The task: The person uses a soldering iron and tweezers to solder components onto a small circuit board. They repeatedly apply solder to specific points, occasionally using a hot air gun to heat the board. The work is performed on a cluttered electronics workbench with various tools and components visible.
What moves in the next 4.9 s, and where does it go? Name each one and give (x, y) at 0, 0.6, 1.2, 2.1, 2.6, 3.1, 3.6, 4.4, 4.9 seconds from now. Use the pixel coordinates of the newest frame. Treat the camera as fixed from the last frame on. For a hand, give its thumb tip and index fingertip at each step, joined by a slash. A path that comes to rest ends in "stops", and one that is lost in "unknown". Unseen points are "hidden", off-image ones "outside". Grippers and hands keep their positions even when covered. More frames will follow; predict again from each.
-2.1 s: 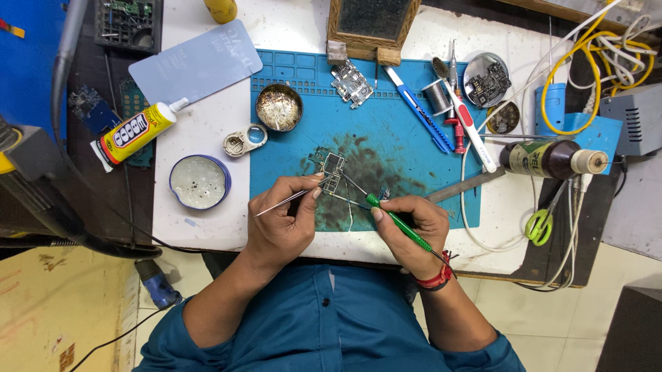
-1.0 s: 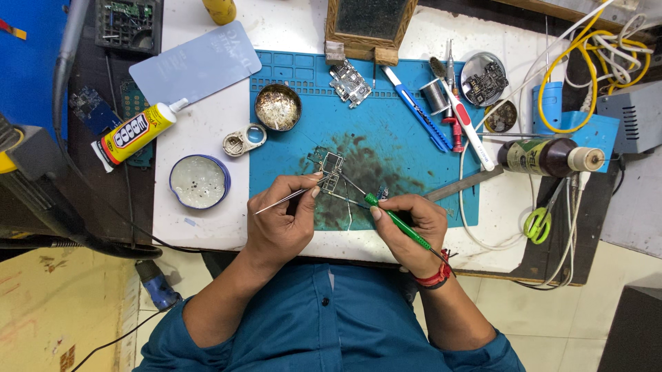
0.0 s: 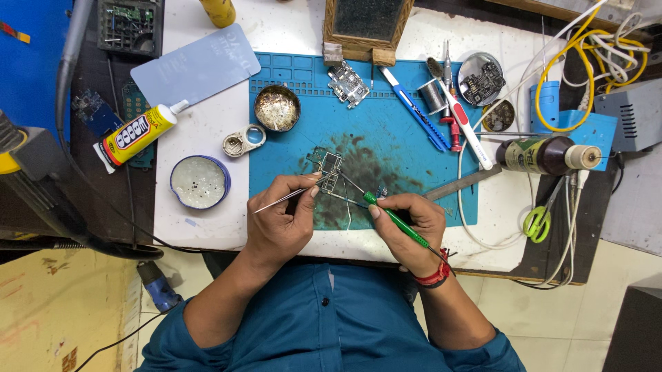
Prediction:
green-handled soldering iron: (394, 217) (394, 217) (396, 216) (460, 258) (424, 249) (379, 231) stops
right hand: (375, 208)/(380, 203) (376, 208)/(380, 203) (377, 215)/(379, 196) (450, 245)/(454, 241) (406, 237)/(407, 221) (362, 248)/(378, 203) (368, 218)/(375, 212) stops

